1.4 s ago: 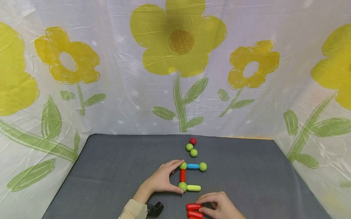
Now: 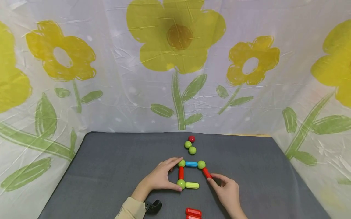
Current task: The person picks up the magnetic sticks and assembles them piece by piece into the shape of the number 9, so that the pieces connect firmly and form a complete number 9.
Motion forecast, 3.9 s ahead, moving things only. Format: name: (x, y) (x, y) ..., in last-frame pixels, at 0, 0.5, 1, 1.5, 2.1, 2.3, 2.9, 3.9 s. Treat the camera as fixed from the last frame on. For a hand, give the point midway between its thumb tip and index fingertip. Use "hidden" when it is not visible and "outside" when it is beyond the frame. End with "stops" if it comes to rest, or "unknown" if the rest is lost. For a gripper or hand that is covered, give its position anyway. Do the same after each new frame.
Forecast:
right hand: (204, 176) (199, 177) (197, 170) (197, 169) (197, 169) (197, 169) (198, 153) (187, 149)

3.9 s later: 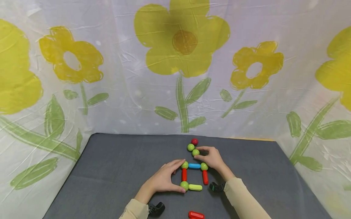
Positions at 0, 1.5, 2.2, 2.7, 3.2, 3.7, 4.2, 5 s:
green magnetic ball: (196, 153) (207, 189) stops
left hand: (182, 172) (182, 172) (185, 175) (190, 188) (190, 187) (190, 186) (186, 171) (182, 173)
right hand: (190, 152) (202, 188) (202, 187) (201, 186) (202, 186) (202, 187) (202, 187) (204, 178)

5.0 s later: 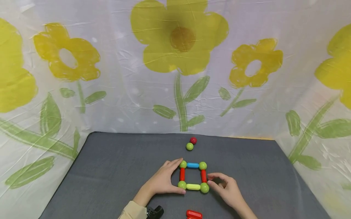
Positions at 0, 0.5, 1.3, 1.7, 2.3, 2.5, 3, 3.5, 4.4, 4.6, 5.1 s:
right hand: (202, 177) (198, 162) (197, 163) (197, 163) (199, 175) (197, 173) stops

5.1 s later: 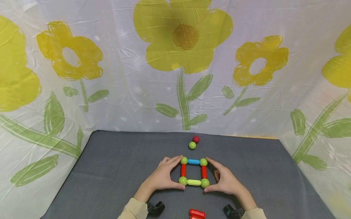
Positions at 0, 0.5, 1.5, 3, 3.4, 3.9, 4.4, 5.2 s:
red magnetic stick: (197, 214) (197, 214) (197, 212) (216, 190) (214, 193) (207, 195) stops
right hand: (199, 171) (204, 172) (197, 209) (215, 191) (212, 195) (203, 199) (202, 198) (196, 161)

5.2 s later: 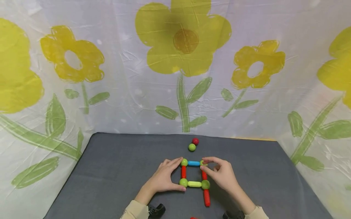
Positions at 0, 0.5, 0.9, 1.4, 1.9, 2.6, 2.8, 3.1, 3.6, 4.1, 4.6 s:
green magnetic ball: (192, 147) (192, 147) (192, 147) (192, 148) (192, 147) (209, 168) (212, 174) (215, 195) (213, 213) stops
right hand: (196, 162) (187, 143) (186, 144) (186, 147) (186, 146) (202, 166) (205, 172) (209, 191) (209, 209) (206, 207) (206, 207)

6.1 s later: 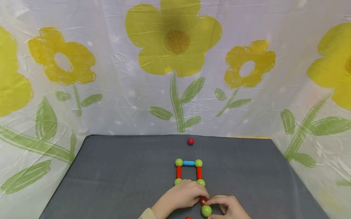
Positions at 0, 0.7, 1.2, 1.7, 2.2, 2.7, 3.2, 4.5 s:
left hand: (201, 196) (199, 198) (200, 198) (176, 166) (177, 170) (177, 170) (177, 169) (176, 165)
right hand: (202, 207) (202, 207) (202, 207) (202, 207) (201, 207) (202, 202) (199, 170) (194, 169)

